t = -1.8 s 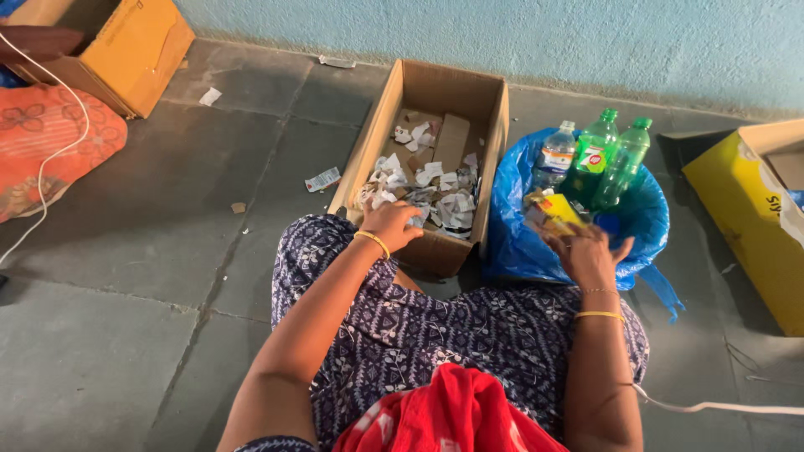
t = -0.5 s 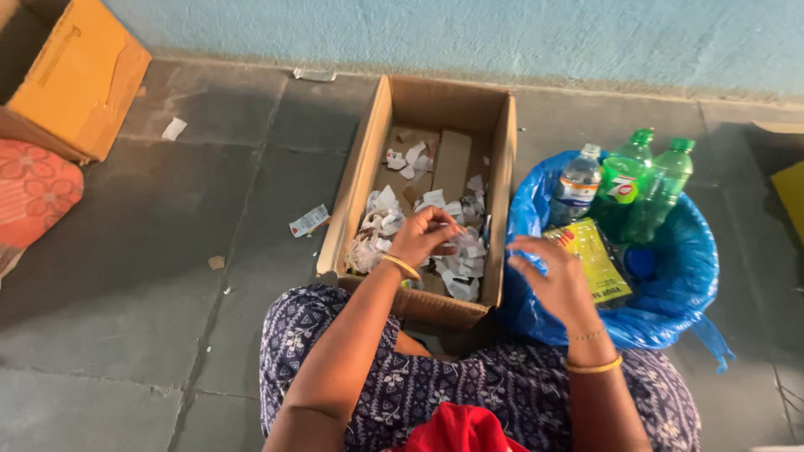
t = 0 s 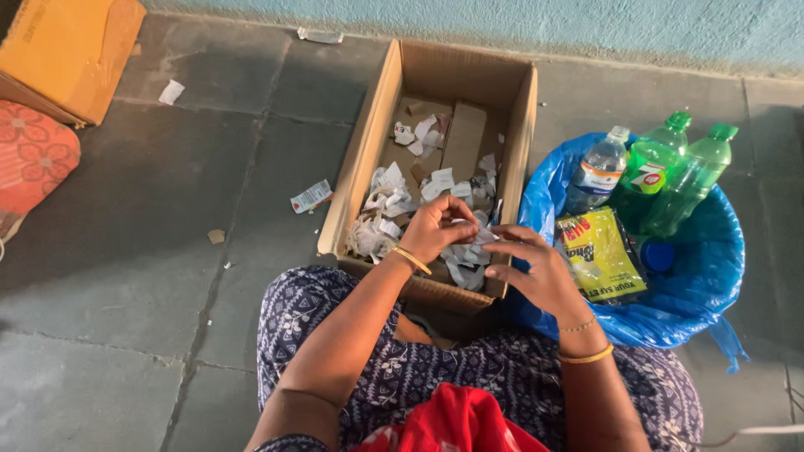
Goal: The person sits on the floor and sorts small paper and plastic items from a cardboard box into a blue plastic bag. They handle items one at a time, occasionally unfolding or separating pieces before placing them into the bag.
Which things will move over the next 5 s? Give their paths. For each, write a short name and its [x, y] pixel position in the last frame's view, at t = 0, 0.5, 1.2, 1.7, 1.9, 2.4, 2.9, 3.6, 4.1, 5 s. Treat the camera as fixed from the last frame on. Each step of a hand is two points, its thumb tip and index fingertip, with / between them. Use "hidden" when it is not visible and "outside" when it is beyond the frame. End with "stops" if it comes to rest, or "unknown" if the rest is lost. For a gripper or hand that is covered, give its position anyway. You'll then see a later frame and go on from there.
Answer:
translucent white scrap: [484, 235] [579, 195] [559, 208] [559, 208] [559, 208] hidden hidden hidden hidden hidden
thin white scrap: hidden hidden hidden [469, 223] [474, 218] [527, 220] [558, 224] [558, 210] stops
white paper scrap: hidden hidden hidden hidden hidden [478, 217] [483, 214] [482, 232] [559, 211] [610, 236]
left hand: [470, 228]/[467, 219] [459, 227]/[472, 210] [462, 238]/[469, 226] [470, 235]/[463, 228] [475, 231]/[460, 209] [474, 231]/[467, 210] [475, 226]/[473, 222] [478, 250]/[465, 245] [459, 238]/[458, 235] [473, 226]/[470, 216]
right hand: [487, 274]/[487, 246] [598, 217]/[598, 208] [541, 225]/[550, 218] [523, 229]/[531, 221] [515, 229]/[521, 217] [542, 220]/[546, 213] [555, 213]/[567, 203] [497, 235]/[502, 213] [583, 213]/[592, 205] [486, 229]/[496, 225]

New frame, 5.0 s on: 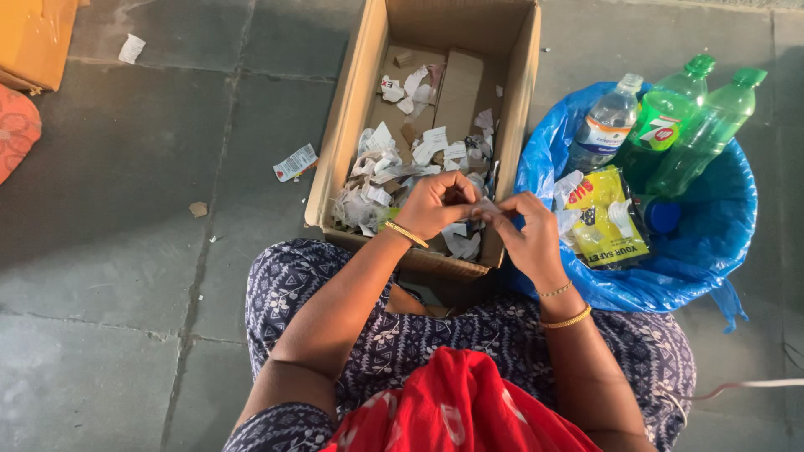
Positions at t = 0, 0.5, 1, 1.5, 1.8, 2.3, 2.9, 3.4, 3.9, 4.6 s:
yellow printed plastic packet: [604, 220] [604, 220] [578, 213] [587, 210] [589, 209] [592, 226] stops
small white scrap: [484, 207] [602, 172] hidden hidden hidden hidden hidden hidden hidden hidden
small white square scrap: hidden hidden hidden hidden hidden [463, 207] [532, 183] [598, 227] stops
small pink wrapper: hidden hidden hidden hidden hidden hidden hidden hidden [471, 201] [583, 205]
left hand: [475, 211]/[471, 200] [474, 238]/[464, 215] [469, 235]/[462, 216] [469, 248]/[470, 230] [455, 266]/[473, 238] [473, 223]/[471, 200] [460, 211]/[467, 198] [435, 222]/[452, 221] [469, 211]/[474, 181] [459, 251]/[459, 239]
right hand: [488, 214]/[499, 209] [609, 188]/[609, 187] [563, 248]/[553, 238] [584, 237]/[565, 221] [566, 235]/[556, 221] [567, 222]/[555, 207] [557, 205]/[549, 189] [615, 195]/[615, 185] [524, 210]/[523, 201] [617, 193]/[610, 182]

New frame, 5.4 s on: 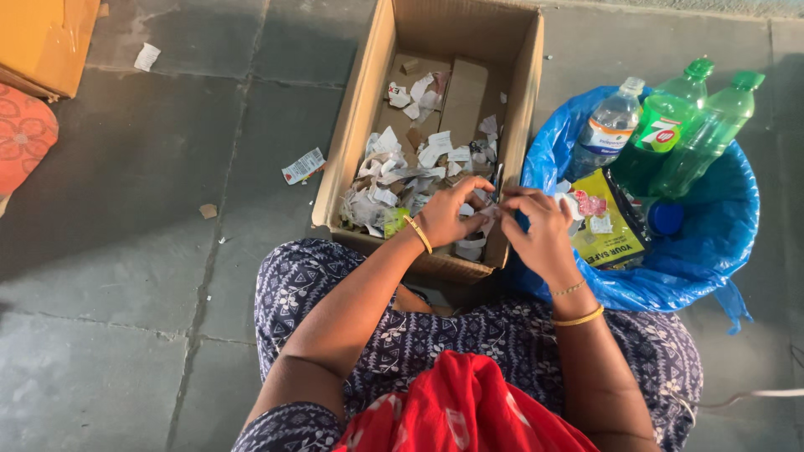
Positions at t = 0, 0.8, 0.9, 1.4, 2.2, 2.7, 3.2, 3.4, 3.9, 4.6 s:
small translucent scrap: [490, 213] [560, 212] [569, 211] [569, 211] hidden hidden hidden hidden hidden hidden
narrow printed wrapper strip: hidden hidden hidden hidden hidden hidden hidden [426, 177] [470, 214] [469, 198]
left hand: [485, 220]/[488, 188] [479, 205]/[478, 178] [477, 206]/[478, 179] [446, 235]/[449, 227] [441, 230]/[459, 205] [437, 230]/[458, 213] [431, 218]/[441, 208] [441, 202]/[451, 188] [454, 188]/[454, 183] [458, 176]/[456, 174]
right hand: [503, 217]/[505, 208] [502, 227]/[506, 213] [493, 230]/[498, 215] [593, 193]/[597, 200] [567, 192]/[569, 193] [565, 194]/[563, 195] [561, 197]/[562, 194] [560, 196]/[564, 195] [512, 216]/[526, 203] [475, 221]/[476, 220]

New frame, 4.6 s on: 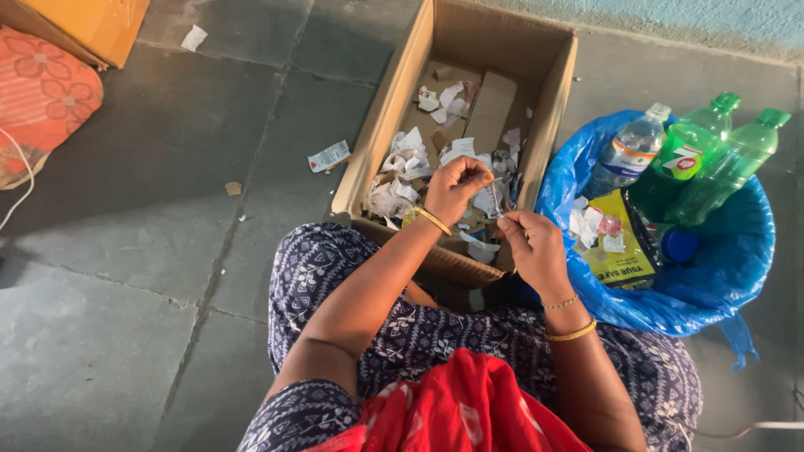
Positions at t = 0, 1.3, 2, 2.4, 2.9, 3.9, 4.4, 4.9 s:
narrow printed wrapper strip: [495, 201] [589, 225] [610, 242] hidden hidden hidden hidden hidden
blue and clear wrapper: hidden hidden hidden hidden hidden [520, 180] [558, 196] [623, 242]
left hand: [487, 179]/[485, 177] [485, 196]/[485, 188] [472, 181]/[472, 169] [438, 147]/[430, 136] [421, 201]/[428, 184] [492, 180]/[496, 175] [497, 191]/[502, 184] [480, 206]/[471, 194]
right hand: [501, 222]/[502, 222] [568, 224]/[574, 208] [694, 206]/[664, 212] [667, 204]/[656, 207] [621, 204]/[622, 207] [561, 214]/[593, 187] [590, 212]/[592, 211] [668, 213]/[683, 205]

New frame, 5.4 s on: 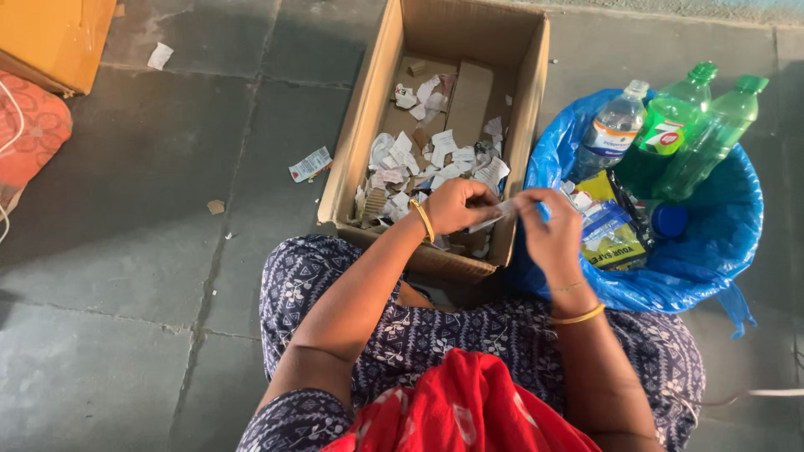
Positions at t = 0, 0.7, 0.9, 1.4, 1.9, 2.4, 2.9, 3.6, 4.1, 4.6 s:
white plastic strip: [495, 213] [588, 225] stops
small folded white scrap: hidden hidden [457, 190] [504, 205] [506, 206] [502, 209] hidden hidden hidden hidden
printed foil sachet: [310, 164] [310, 164] [310, 164] [310, 164] [310, 164] [310, 164] [310, 164] [379, 158] [452, 152] [496, 217]
left hand: [495, 215]/[495, 211] [453, 209]/[437, 190] [461, 196]/[458, 186] [493, 203]/[497, 200] [488, 202]/[495, 201] [497, 209]/[492, 192] [340, 93]/[334, 82] [326, 166]/[319, 162] [456, 174]/[459, 164] [497, 240]/[501, 231]
right hand: [521, 198]/[524, 195] [636, 182]/[652, 178] [607, 184]/[617, 179] [512, 210]/[517, 204] [524, 211]/[520, 203] [517, 210]/[515, 202] [603, 196]/[608, 189] [606, 191]/[613, 187] [579, 192]/[591, 184] [513, 218]/[516, 207]

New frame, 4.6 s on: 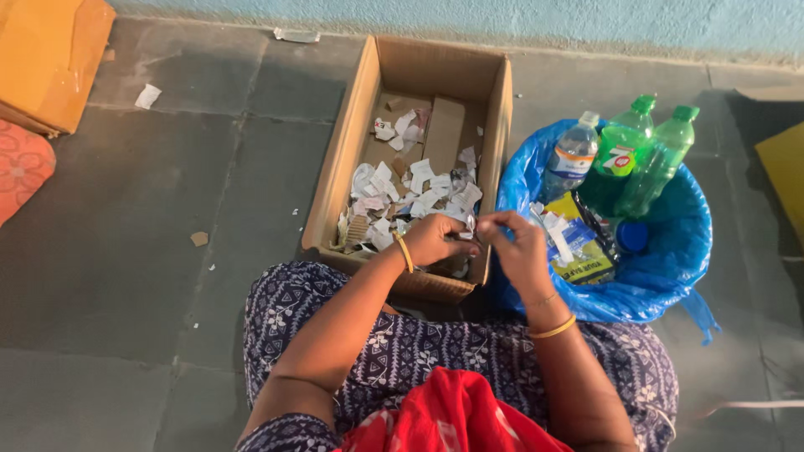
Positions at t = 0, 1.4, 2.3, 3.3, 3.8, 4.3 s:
printed foil sachet: [470, 229] [549, 229] stops
crumpled clear plastic wrapper: hidden hidden [461, 229] [489, 215] [476, 216] [484, 244]
left hand: [473, 251]/[477, 242] [457, 224]/[456, 217] [466, 235]/[470, 216] [473, 234]/[466, 193] [475, 238]/[478, 203] [474, 260]/[475, 205]
right hand: [486, 229]/[488, 219] [590, 193]/[596, 189] [490, 222]/[493, 218] [516, 214]/[519, 210] [487, 225]/[488, 222] [557, 204]/[564, 197]

